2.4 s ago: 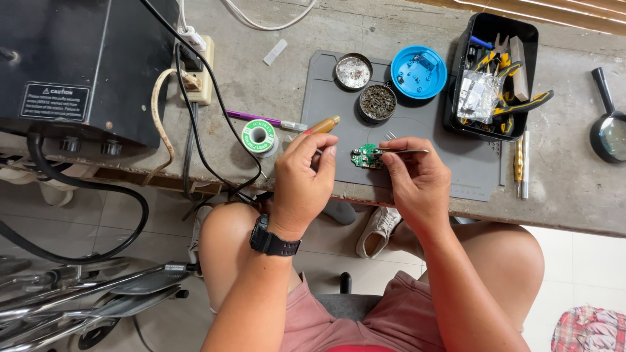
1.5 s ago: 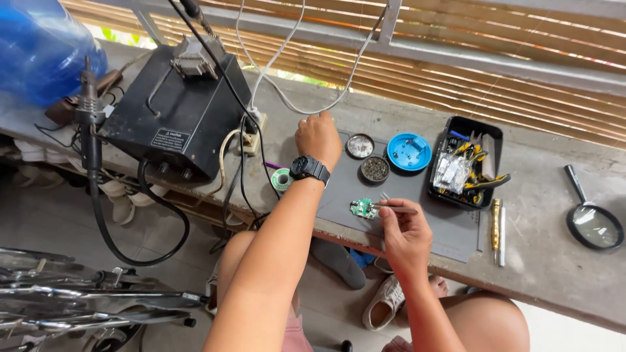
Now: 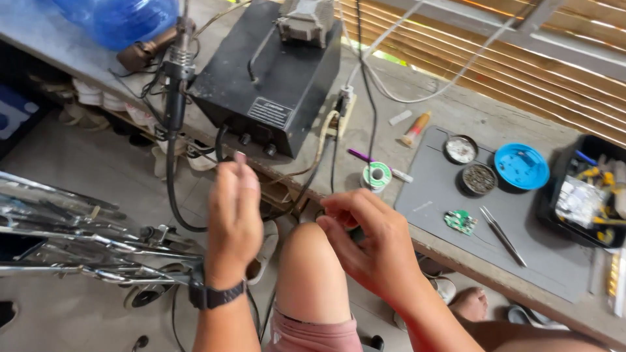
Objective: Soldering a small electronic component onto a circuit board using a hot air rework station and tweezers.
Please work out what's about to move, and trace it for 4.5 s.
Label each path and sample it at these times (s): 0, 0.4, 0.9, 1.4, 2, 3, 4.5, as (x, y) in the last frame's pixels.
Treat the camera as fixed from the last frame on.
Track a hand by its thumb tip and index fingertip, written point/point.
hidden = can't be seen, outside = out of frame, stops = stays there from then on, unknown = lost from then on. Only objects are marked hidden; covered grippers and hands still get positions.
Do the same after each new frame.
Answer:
black hot air gun with hose: (177, 83) (179, 83) (176, 78) (188, 100) (565, 252) (458, 244) (429, 242)
metal tweezers: (240, 160) (160, 118) (144, 109) (217, 191) outside (215, 139) (219, 139)
left hand: (243, 172)/(251, 185) (197, 136)/(169, 133) (175, 113)/(160, 123) (188, 164)/(165, 193) outside (246, 147)/(228, 149) (243, 141)/(231, 150)
right hand: (324, 218)/(323, 210) (236, 152)/(238, 126) (217, 134)/(216, 110) (235, 165)/(188, 152) (494, 263)/(552, 256) (415, 267)/(449, 239) (395, 262)/(418, 239)

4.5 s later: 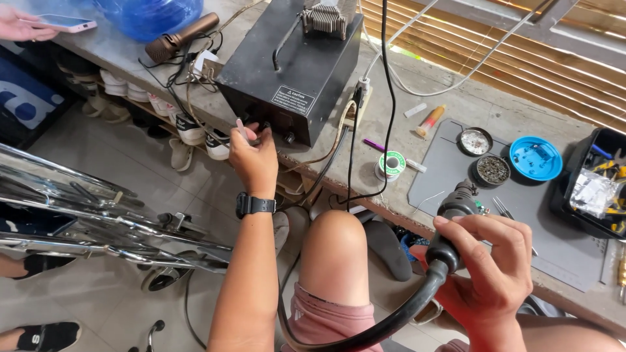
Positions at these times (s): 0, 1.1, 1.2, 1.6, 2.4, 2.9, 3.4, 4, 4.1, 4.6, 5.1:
black hot air gun with hose: (452, 225) (445, 229) (447, 231) (452, 236) (456, 240) (452, 240) (455, 242) (456, 249) stops
metal tweezers: (242, 129) (271, 140) (273, 139) (274, 137) (264, 137) (244, 128) (248, 125) stops
left hand: (263, 133)/(253, 140) (292, 145)/(278, 151) (293, 145)/(279, 149) (292, 146)/(281, 148) (288, 149)/(273, 150) (267, 140)/(252, 143) (267, 136)/(256, 137) stops
right hand: (417, 246)/(440, 224) (410, 259)/(433, 218) (414, 263)/(437, 218) (415, 261)/(441, 222) (417, 273)/(442, 230) (414, 275)/(437, 228) (416, 275)/(440, 231) (414, 275)/(440, 237) (414, 271)/(440, 236) (414, 278)/(439, 238) (415, 280)/(442, 237)

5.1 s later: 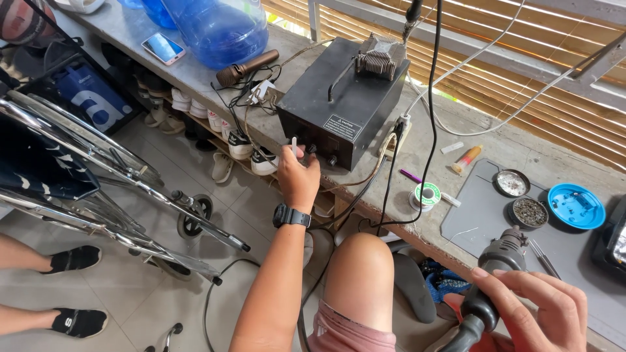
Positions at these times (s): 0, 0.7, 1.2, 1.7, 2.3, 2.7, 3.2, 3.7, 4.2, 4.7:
black hot air gun with hose: (492, 279) (486, 281) (488, 280) (493, 282) (495, 279) (555, 210) outside outside outside outside
metal tweezers: (294, 146) (320, 157) (320, 156) (321, 154) (318, 155) (363, 201) (443, 281) (463, 248) (482, 216) (462, 207)
left hand: (310, 158)/(300, 157) (332, 168)/(320, 170) (329, 166)/(321, 167) (331, 166)/(322, 167) (330, 169)/(320, 168) (312, 221)/(335, 206) (455, 291)/(459, 308) (472, 255)/(469, 272) (479, 223)/(472, 228) (448, 213)/(451, 216)
right hand: (447, 304)/(478, 265) (440, 302)/(468, 266) (441, 304)/(469, 267) (443, 299)/(472, 267) (453, 288)/(472, 267) (527, 197)/(568, 213) outside outside outside outside

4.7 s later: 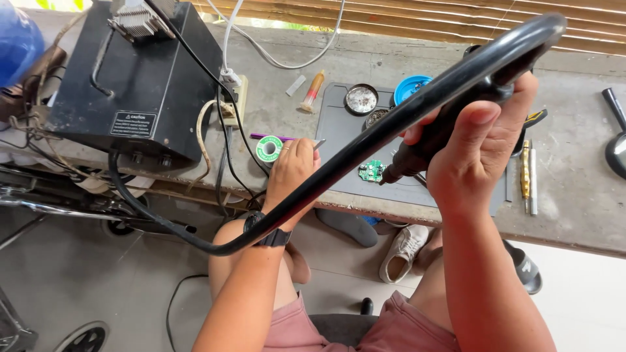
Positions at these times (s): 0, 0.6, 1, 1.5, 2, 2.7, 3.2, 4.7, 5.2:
black hot air gun with hose: (435, 137) (414, 149) (407, 118) (395, 112) (402, 106) (411, 87) (426, 92) (425, 96) (422, 100)
metal tweezers: (319, 145) (305, 140) (326, 151) (314, 149) (312, 146) (336, 151) (352, 153) (319, 144) (302, 129)
left hand: (310, 156)/(311, 159) (306, 155)/(311, 151) (329, 165)/(326, 164) (325, 165)/(318, 167) (314, 154)/(327, 160) (339, 167)/(335, 168) (346, 167)/(347, 169) (325, 157)/(321, 161) (300, 143)/(306, 137)
right hand: (489, 111)/(476, 82) (443, 127)/(460, 89) (426, 104)/(440, 79) (410, 77)/(421, 45) (410, 59)/(419, 54) (436, 39)/(427, 19) (458, 45)/(449, 24) (471, 43)/(460, 27) (467, 45)/(454, 34)

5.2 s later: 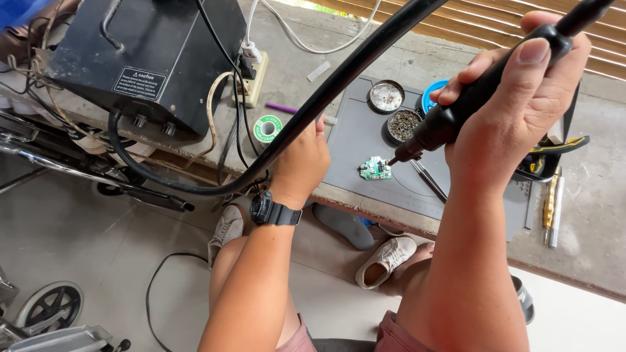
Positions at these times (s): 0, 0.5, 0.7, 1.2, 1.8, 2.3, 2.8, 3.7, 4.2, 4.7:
black hot air gun with hose: (469, 103) (458, 125) (449, 125) (444, 127) (440, 127) (439, 123) (486, 97) (587, 129) (567, 121) (540, 124)
metal tweezers: (319, 119) (328, 114) (332, 117) (314, 126) (315, 126) (314, 123) (298, 113) (338, 131) (343, 137) (337, 150)
purple craft knife: (296, 112) (309, 94) stops
left hand: (314, 134)/(322, 128) (328, 124)/(325, 126) (334, 124)/(328, 131) (326, 133)/(322, 138) (322, 129)/(318, 137) (317, 127)/(326, 143) (306, 117)/(324, 113) (348, 144)/(350, 134) (354, 144)/(357, 134) (351, 158)/(351, 153)
right hand: (544, 43)/(522, 31) (529, 89)/(512, 68) (520, 91)/(503, 72) (505, 90)/(492, 74) (499, 89)/(487, 71) (493, 86)/(481, 69) (564, 18)/(550, 4) outside outside outside/(616, 18)

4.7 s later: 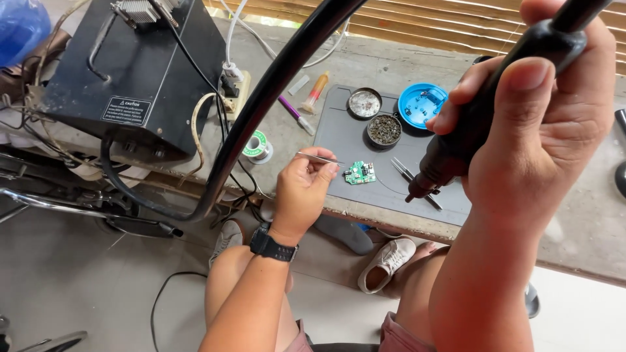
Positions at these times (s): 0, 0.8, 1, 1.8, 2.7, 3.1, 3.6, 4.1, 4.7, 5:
black hot air gun with hose: (474, 119) (473, 117) (475, 116) (474, 117) (473, 115) (473, 115) (474, 115) (473, 115) (450, 109) (426, 125)
metal tweezers: (319, 158) (335, 168) (336, 169) (335, 169) (332, 168) (332, 167) (332, 167) (330, 166) (315, 167) (315, 168)
left hand: (333, 165)/(332, 160) (346, 174)/(344, 165) (346, 174)/(344, 166) (343, 174)/(342, 166) (340, 173)/(341, 168) (341, 173)/(340, 169) (341, 173)/(341, 168) (339, 172)/(339, 169) (323, 174)/(322, 167) (326, 175)/(325, 167)
right hand: (535, 60)/(528, 21) (527, 61)/(515, 20) (526, 61)/(516, 18) (521, 62)/(513, 16) (523, 61)/(512, 18) (522, 61)/(510, 20) (528, 61)/(512, 20) (523, 62)/(513, 21) (518, 50)/(499, 34) (487, 68)/(475, 68)

